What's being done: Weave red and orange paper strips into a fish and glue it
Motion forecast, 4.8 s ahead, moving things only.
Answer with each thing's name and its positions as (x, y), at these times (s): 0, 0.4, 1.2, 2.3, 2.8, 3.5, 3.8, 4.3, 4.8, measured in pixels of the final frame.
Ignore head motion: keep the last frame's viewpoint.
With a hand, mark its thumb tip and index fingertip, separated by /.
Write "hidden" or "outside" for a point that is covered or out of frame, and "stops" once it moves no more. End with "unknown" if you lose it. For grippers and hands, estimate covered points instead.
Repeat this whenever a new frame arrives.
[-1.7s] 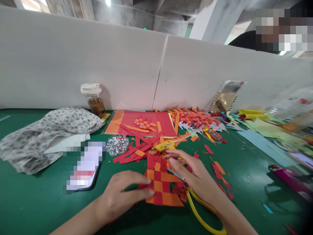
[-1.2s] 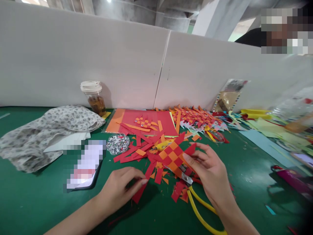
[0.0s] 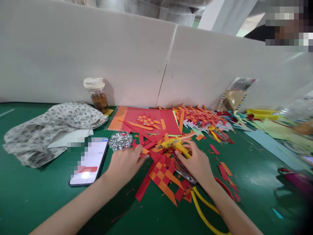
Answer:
yellow hot glue gun: (175, 144) (180, 140) (181, 139) (169, 156) stops
left hand: (144, 154)/(138, 154) (121, 130)/(120, 136) (126, 134)/(125, 136) (144, 172)/(142, 176) (146, 174)/(143, 178) stops
right hand: (178, 150)/(183, 142) (181, 147)/(189, 139) (185, 150)/(194, 139) (179, 164)/(178, 155) (179, 162)/(177, 157) (180, 162)/(178, 157) (180, 162)/(178, 158) (181, 163)/(177, 160) (184, 164)/(177, 163)

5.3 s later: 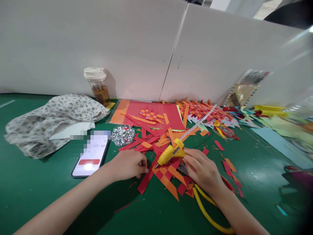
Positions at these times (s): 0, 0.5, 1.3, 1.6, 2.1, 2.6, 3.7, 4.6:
left hand: (149, 170)/(144, 173) (149, 170)/(145, 173) (155, 166)/(150, 169) (156, 167)/(149, 167) (154, 168)/(148, 170) (147, 163)/(150, 165) (146, 176)/(154, 171) (147, 175)/(154, 171)
right hand: (189, 160)/(182, 160) (185, 158)/(181, 161) (181, 157)/(182, 155) (182, 157)/(182, 156) (181, 157)/(182, 156) (182, 157)/(183, 156) (182, 156)/(183, 156) (179, 170)/(177, 162)

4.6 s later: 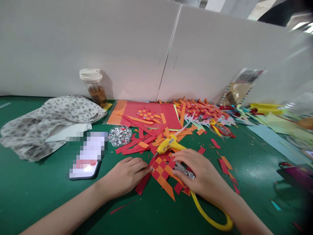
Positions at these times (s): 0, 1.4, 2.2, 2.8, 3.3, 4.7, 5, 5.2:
woven red and orange paper fish: (162, 171) (151, 95) (147, 114) stops
yellow hot glue gun: (170, 144) (173, 144) (188, 135) (202, 137) stops
scissors with red and yellow handles: (194, 181) (194, 181) (194, 181) (194, 181) (197, 180) (215, 167) stops
googly eye: (152, 168) hidden (143, 116) stops
left hand: (144, 174)/(151, 170) (140, 101)/(142, 98) (147, 159)/(145, 162) (141, 151)/(142, 149) (141, 135)/(141, 137) (138, 143)/(137, 143) (134, 140)/(136, 142) (143, 143)/(145, 144)
right hand: (175, 169)/(173, 161) (184, 158)/(182, 151) (200, 150)/(198, 141) (209, 144)/(211, 139) (187, 181)/(186, 171) (243, 222)/(219, 192) (186, 187)/(179, 176) (169, 158)/(167, 142)

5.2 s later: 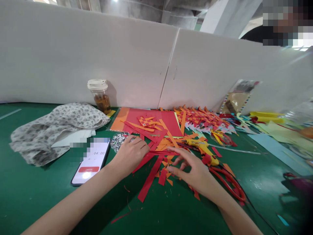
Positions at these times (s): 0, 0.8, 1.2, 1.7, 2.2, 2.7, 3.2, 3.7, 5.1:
orange paper strip: hidden hidden hidden hidden (159, 171) (158, 177) (159, 173) (168, 161) (167, 166)
red paper strip: hidden (177, 138) (157, 155) (159, 159) (154, 156) (154, 156) (154, 156) hidden hidden
left hand: (145, 150)/(146, 152) (146, 160)/(143, 156) (139, 151)/(137, 151) (151, 160)/(153, 159) (164, 163)/(166, 167) (155, 175)/(168, 178) (162, 165)/(168, 174) (162, 164)/(160, 167) (164, 174)/(162, 172)
right hand: (170, 166)/(168, 149) (186, 149)/(185, 148) (178, 157)/(173, 150) (169, 157)/(172, 150) (164, 181)/(161, 186) (169, 166)/(169, 166) (170, 165)/(173, 154) (173, 160)/(179, 149) (170, 166)/(173, 154)

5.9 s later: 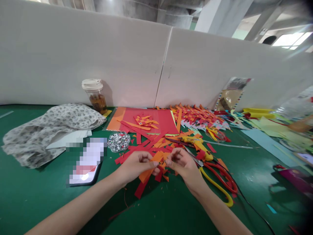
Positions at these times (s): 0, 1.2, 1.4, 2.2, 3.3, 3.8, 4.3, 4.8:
orange paper strip: (152, 166) (159, 159) (160, 156) (158, 151) (162, 159) (163, 158) (161, 155) (160, 156)
left hand: (160, 163)/(154, 166) (149, 168)/(153, 159) (149, 163)/(151, 155) (148, 161)/(149, 154) (154, 167)/(153, 161) (154, 166)/(153, 160) (150, 155)/(144, 151) (150, 156)/(141, 153)
right hand: (167, 160)/(173, 156) (172, 154)/(176, 151) (173, 153)/(177, 150) (184, 148)/(185, 145) (173, 153)/(179, 146) (175, 151)/(179, 147) stops

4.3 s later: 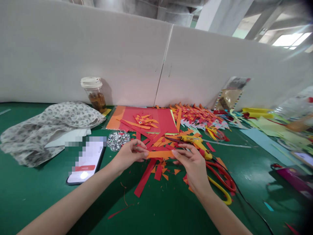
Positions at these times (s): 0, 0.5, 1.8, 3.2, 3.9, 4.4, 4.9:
orange paper strip: (160, 154) (160, 155) (157, 181) stops
red paper strip: hidden hidden (144, 169) (143, 177) (140, 177) stops
orange paper strip: hidden hidden hidden hidden (156, 132) (161, 122) (148, 156)
left hand: (150, 154)/(144, 150) (150, 155)/(141, 152) (133, 153)/(135, 149) (141, 177)/(147, 167) (151, 164)/(150, 150) unknown
right hand: (174, 150)/(179, 147) (173, 151)/(179, 148) (161, 168)/(158, 168) (161, 139)/(157, 137) (168, 125)/(165, 119) (170, 138)/(164, 136) (155, 176)/(149, 180)

